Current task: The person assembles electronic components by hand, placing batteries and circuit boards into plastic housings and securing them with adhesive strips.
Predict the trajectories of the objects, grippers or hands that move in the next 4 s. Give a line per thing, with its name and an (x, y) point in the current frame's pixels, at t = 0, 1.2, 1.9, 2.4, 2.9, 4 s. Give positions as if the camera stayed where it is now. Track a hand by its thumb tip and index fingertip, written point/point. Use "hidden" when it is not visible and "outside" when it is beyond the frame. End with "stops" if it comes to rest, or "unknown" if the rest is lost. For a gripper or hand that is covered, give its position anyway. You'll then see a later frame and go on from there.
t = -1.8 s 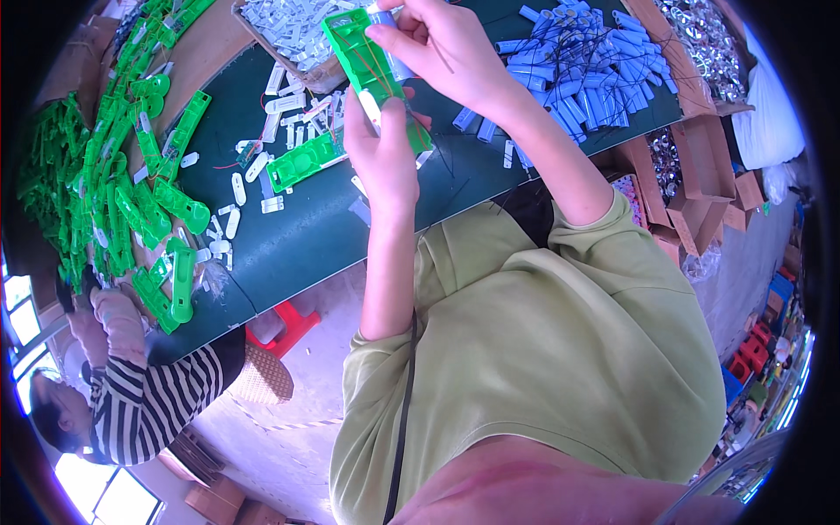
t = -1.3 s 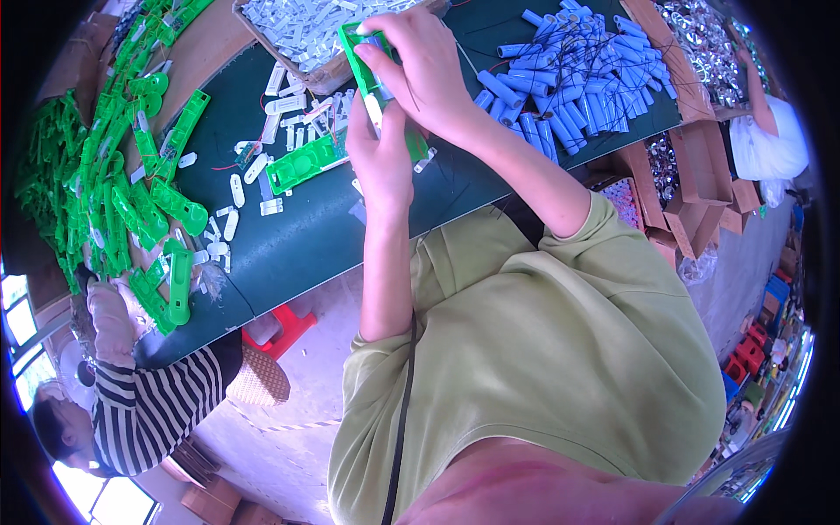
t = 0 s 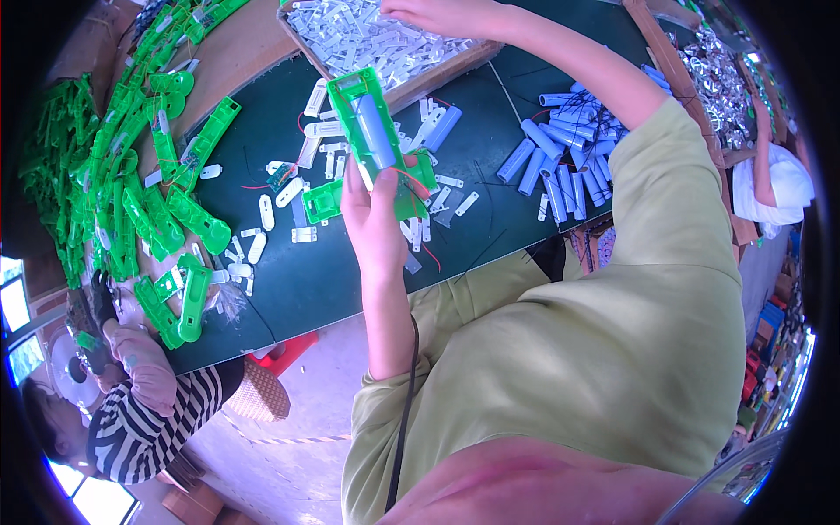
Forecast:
green plastic housing: (375, 138) (408, 152) outside outside outside (624, 1)
green plastic housing: (205, 144) (205, 144) (199, 145) (209, 125) (176, 143) (159, 98)
blue cylindrical battery with wires: (374, 131) (395, 123) outside outside outside hidden
left hand: (388, 168)/(381, 140) (409, 167)/(420, 142) (222, 144)/(200, 123) (206, 133)/(186, 123) (170, 123)/(156, 123) (139, 132)/(144, 78)
right hand: (395, 23)/(394, 18) (418, 118)/(386, 72) outside outside outside (500, 147)/(434, 98)

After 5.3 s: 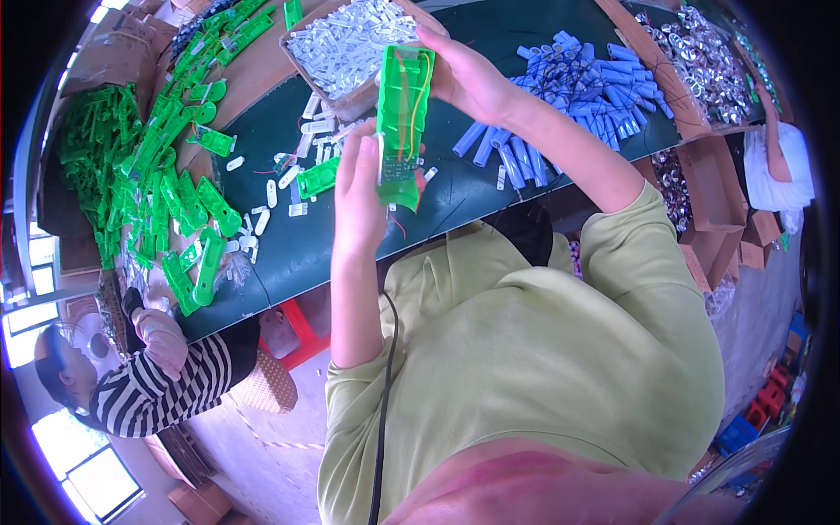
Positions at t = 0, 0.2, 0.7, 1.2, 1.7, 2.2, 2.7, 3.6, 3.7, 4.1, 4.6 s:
green plastic housing: (402, 125) (391, 120) (363, 112) (398, 129) (392, 101) (394, 110) (395, 112) (416, 87) (418, 90) (404, 102) (398, 114)
blue cylindrical battery with wires: hidden hidden hidden hidden hidden (560, 42) (537, 29) (445, 64) (433, 74) (417, 92) (400, 98)
left hand: (365, 135)/(393, 123) (354, 133)/(377, 111) (332, 127)/(349, 99) (386, 150)/(386, 122) (400, 123)/(385, 96) (406, 132)/(392, 101) (404, 133)/(391, 103) (429, 107)/(412, 77) (432, 108)/(413, 76) (421, 121)/(403, 90) (414, 125)/(402, 100)
right hand: (410, 39)/(381, 36) (420, 12)/(383, 54) (409, 151)/(413, 143) (409, 120)/(412, 121) (410, 143)/(419, 137) (562, 44)/(575, 46) (537, 34)/(534, 23) (438, 37)/(436, 38) (426, 54)/(430, 44) (406, 73)/(412, 62) (392, 82)/(399, 69)

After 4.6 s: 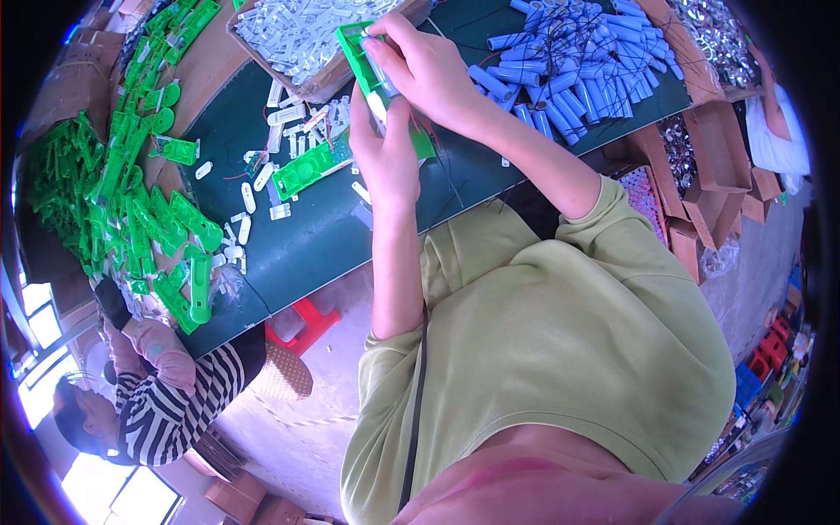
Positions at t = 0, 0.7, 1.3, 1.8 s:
green plastic housing: (381, 89) (306, 117) (316, 120) (306, 118)
blue cylindrical battery with wires: (381, 71) (300, 105) (312, 107) (302, 105)
left hand: (402, 101)/(383, 72) (312, 132)/(302, 111) (323, 140)/(313, 116) (316, 140)/(301, 114)
right hand: (369, 53)/(376, 36) (355, 10)/(363, 3) (346, 11)/(349, 4) (316, 24)/(305, 31)

